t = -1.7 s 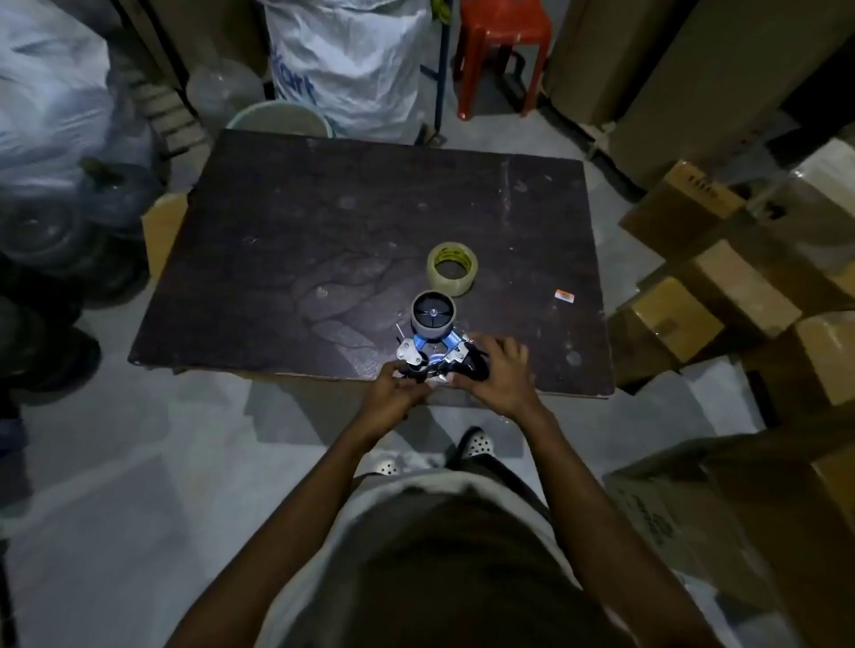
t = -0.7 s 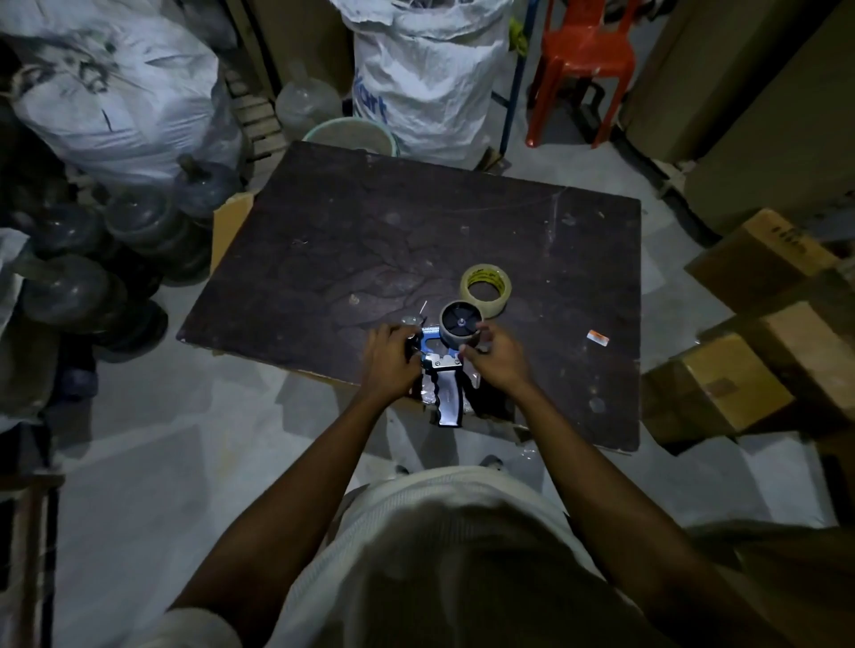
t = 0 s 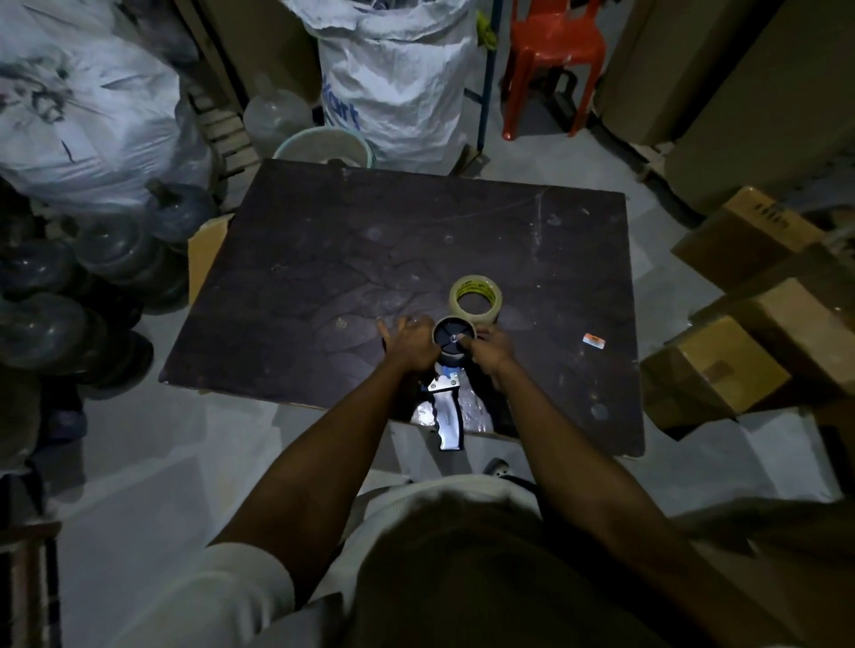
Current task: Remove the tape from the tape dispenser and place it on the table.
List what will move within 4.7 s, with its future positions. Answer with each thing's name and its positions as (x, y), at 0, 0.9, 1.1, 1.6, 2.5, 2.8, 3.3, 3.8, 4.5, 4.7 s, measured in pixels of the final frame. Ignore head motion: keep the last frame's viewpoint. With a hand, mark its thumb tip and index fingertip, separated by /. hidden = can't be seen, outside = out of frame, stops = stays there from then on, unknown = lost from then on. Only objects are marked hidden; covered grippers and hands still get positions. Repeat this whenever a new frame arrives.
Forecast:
blue and black tape dispenser: (442, 378) (432, 370) (422, 360) (398, 343) (395, 344) (393, 344) (393, 347) (395, 326) stops
nearly empty tape roll: (454, 338) (446, 334) (440, 328) (412, 311) (409, 307) (407, 305) (406, 305) (409, 300) (537, 294) (548, 308)
left hand: (439, 342)/(430, 334) (422, 332)/(424, 332) (417, 323)/(421, 327) (399, 306)/(397, 308) (392, 314)/(388, 307) (394, 314)/(391, 304) (402, 309)/(389, 302) (406, 285)/(408, 288) (387, 288)/(387, 282) (380, 285)/(383, 281)
right hand: (454, 338)/(462, 338) (458, 332)/(455, 319) (456, 331)/(455, 317) (432, 312)/(436, 305) (427, 314)/(432, 307) (422, 312)/(427, 303) (425, 306)/(430, 299) (411, 287)/(424, 288) (544, 297)/(554, 307) (549, 313)/(561, 325)

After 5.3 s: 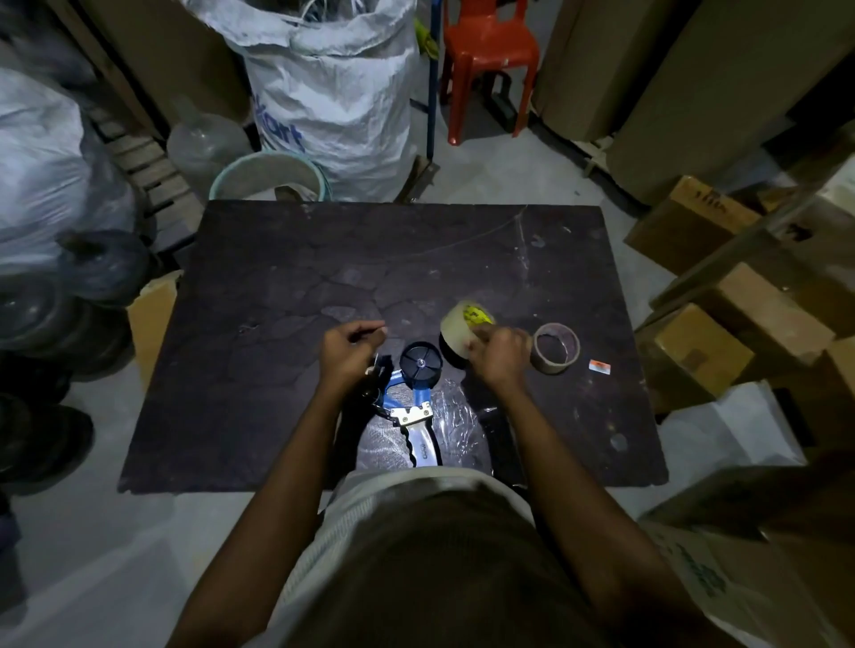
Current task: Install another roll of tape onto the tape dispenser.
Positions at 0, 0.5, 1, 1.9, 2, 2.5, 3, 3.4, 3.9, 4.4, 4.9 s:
clear tape roll with yellow core: (468, 329) (441, 289) (441, 295) (433, 325) (433, 330) (426, 351) (424, 355) (423, 355) (422, 341) stops
left hand: (383, 334)/(383, 326) (438, 292)/(435, 261) (426, 287)/(421, 280) (402, 327)/(407, 312) (392, 332)/(400, 325) (380, 355)/(393, 348) (389, 351)/(393, 347) (370, 382)/(385, 364) (389, 381)/(388, 320) (401, 380)/(392, 350) (372, 347)/(385, 328)
right hand: (470, 340)/(473, 330) (458, 282)/(448, 278) (454, 298)/(451, 281) (435, 343)/(428, 315) (433, 355)/(422, 326) (423, 383)/(405, 362) (419, 384)/(405, 360) (429, 386)/(413, 365) (432, 344)/(424, 327) (428, 329)/(426, 309) (429, 373)/(419, 353)

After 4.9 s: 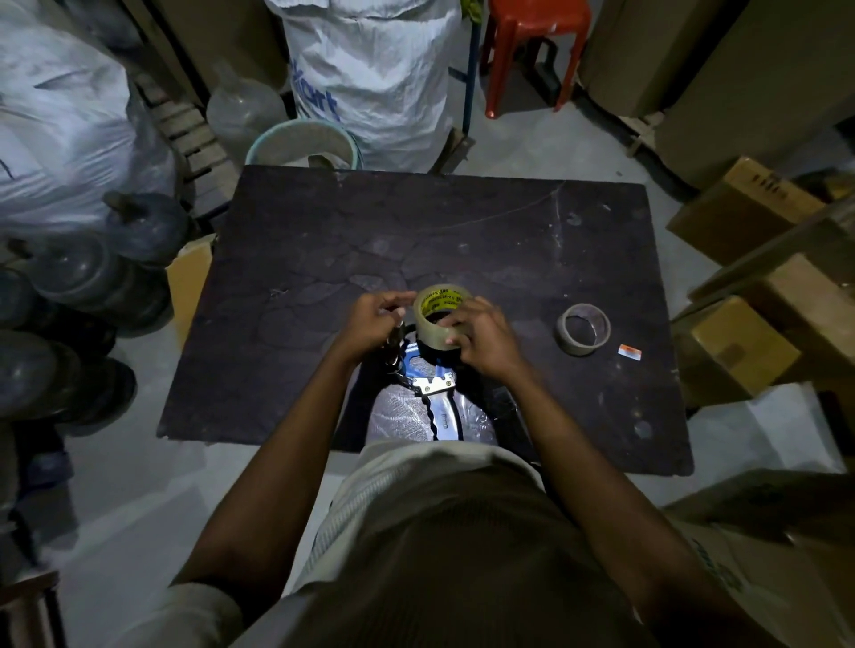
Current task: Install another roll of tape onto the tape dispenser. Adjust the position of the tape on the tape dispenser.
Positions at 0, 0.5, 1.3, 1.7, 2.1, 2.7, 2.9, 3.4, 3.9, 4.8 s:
clear tape roll with yellow core: (444, 317) (443, 327) (446, 300) (453, 317) (458, 324) (450, 330) (447, 331) stops
left hand: (398, 316)/(411, 298) (413, 328)/(414, 311) (411, 340)/(413, 306) (421, 343)/(426, 307) (442, 335)/(431, 320) (435, 337)/(421, 332) (434, 340)/(411, 334) (432, 349)/(396, 307) (385, 353)/(371, 341) (387, 373)/(389, 358)
right hand: (453, 345)/(444, 325) (456, 354)/(446, 339) (459, 329)/(456, 313) (475, 290)/(459, 288) (467, 313)/(468, 300) (456, 311)/(453, 298) (459, 311)/(459, 306) (450, 324)/(447, 315) (426, 356)/(430, 345) (412, 391)/(406, 395)

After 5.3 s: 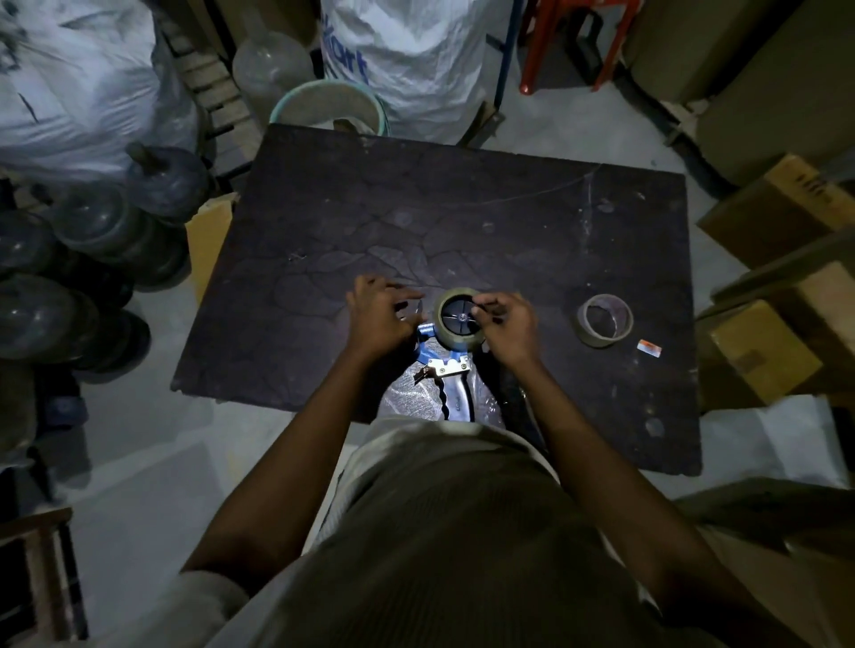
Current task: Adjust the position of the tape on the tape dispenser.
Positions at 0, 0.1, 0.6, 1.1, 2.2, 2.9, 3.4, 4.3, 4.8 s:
clear tape roll with yellow core: (461, 318) (460, 318) (461, 318) (463, 318) (477, 309) (462, 320) stops
left hand: (426, 318)/(417, 294) (439, 321)/(429, 289) (438, 334)/(431, 298) (433, 310)/(427, 298) (440, 300)/(438, 293) (443, 330)/(434, 332) (434, 338)/(425, 340) (418, 356)/(405, 356) (413, 362)/(403, 364)
right hand: (472, 310)/(474, 302) (467, 317)/(472, 304) (470, 328)/(470, 312) (467, 338)/(466, 322) (437, 379)/(466, 338) (439, 376)/(472, 362) (438, 379)/(474, 368) (433, 385)/(465, 366) (429, 388)/(456, 363)

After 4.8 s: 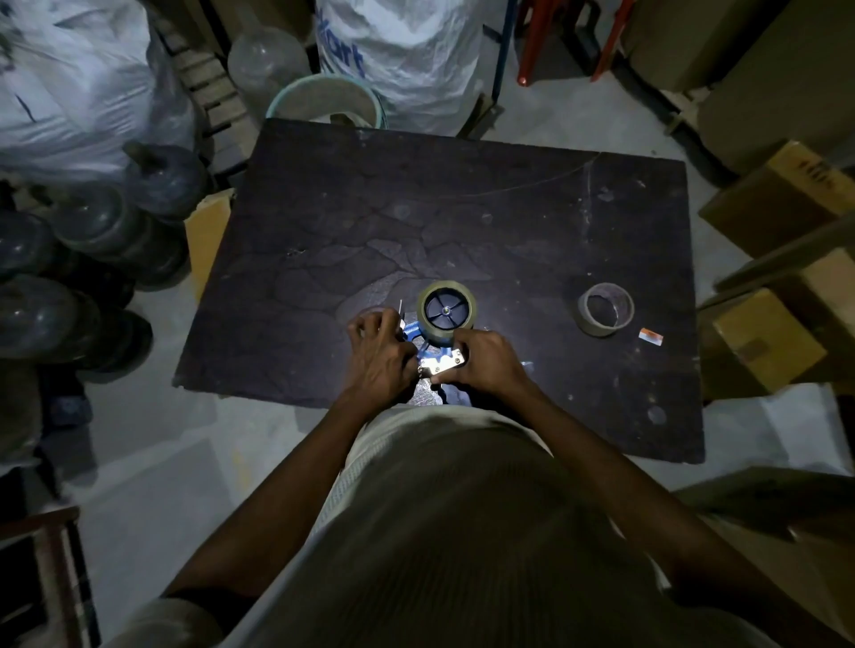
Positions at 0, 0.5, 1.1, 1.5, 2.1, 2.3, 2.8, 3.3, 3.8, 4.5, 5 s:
blue and black tape dispenser: (432, 350) (431, 349) (454, 326) (463, 325) (462, 324) (462, 324) (456, 326) (447, 333) (464, 327) (456, 332) (453, 337)
clear tape roll with yellow core: (446, 311) (446, 311) (474, 282) (479, 286) (478, 288) (478, 288) (475, 290) (461, 293) (483, 286) (468, 294) (468, 294)
left hand: (413, 353)/(404, 356) (410, 354)/(404, 357) (423, 327)/(423, 320) (464, 308)/(446, 304) (455, 320)/(442, 314) (449, 317)/(441, 313) (440, 325)/(430, 326) (430, 339)/(419, 346) (419, 349)/(411, 355) (411, 362)/(409, 366) (411, 365)/(409, 370)
right hand: (430, 379)/(457, 354) (428, 378)/(460, 356) (450, 351)/(486, 336) (447, 354)/(467, 334) (439, 349)/(450, 322) (442, 357)/(456, 332) (453, 356)/(470, 347) (451, 364)/(467, 350) (465, 358)/(482, 336) (448, 357)/(486, 326) (451, 363)/(470, 332)

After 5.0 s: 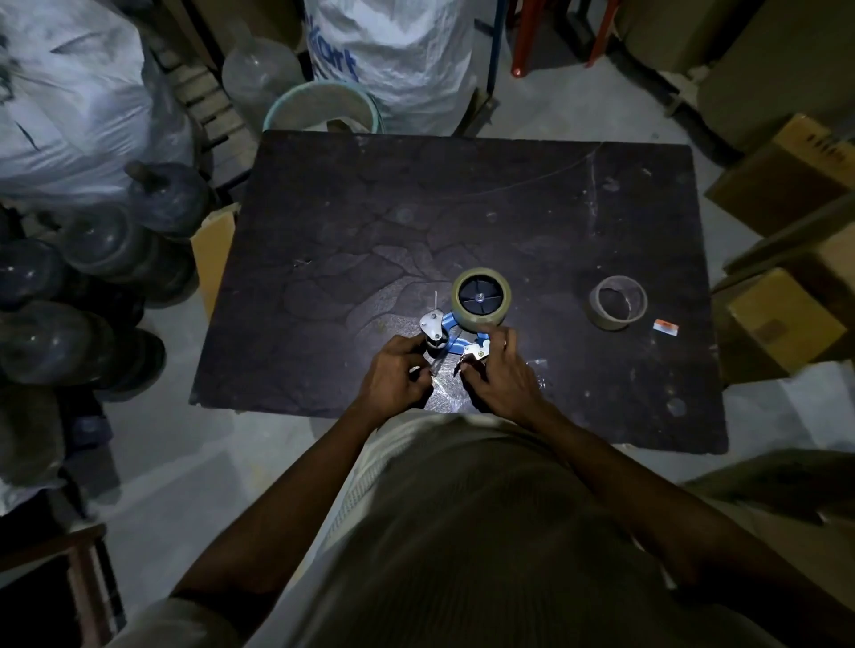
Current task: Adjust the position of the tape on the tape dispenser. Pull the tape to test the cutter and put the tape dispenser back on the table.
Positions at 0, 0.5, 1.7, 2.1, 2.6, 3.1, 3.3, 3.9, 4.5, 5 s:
blue and black tape dispenser: (465, 339) (460, 345) (460, 341) (475, 343) (533, 364) (574, 412) (587, 429) (577, 393) (578, 389) (593, 524)
clear tape roll with yellow core: (481, 298) (481, 298) (472, 301) (485, 292) (582, 323) (634, 384) (644, 407) (610, 352) (603, 344) (627, 493)
left hand: (425, 370)/(423, 375) (423, 380)/(424, 389) (428, 366)/(446, 384) (428, 356)/(443, 364) (483, 339)/(492, 343) (523, 343)/(527, 353) (544, 355)/(549, 365) (552, 327)/(549, 327) (556, 324)/(538, 314) (570, 328)/(545, 311)
right hand: (465, 366)/(482, 334) (456, 372)/(475, 337) (463, 373)/(465, 381) (477, 380)/(487, 378) (529, 406)/(536, 392) (570, 458)/(584, 461) (585, 469)/(592, 483) (566, 422)/(579, 422) (574, 421)/(578, 428) (585, 570)/(587, 585)

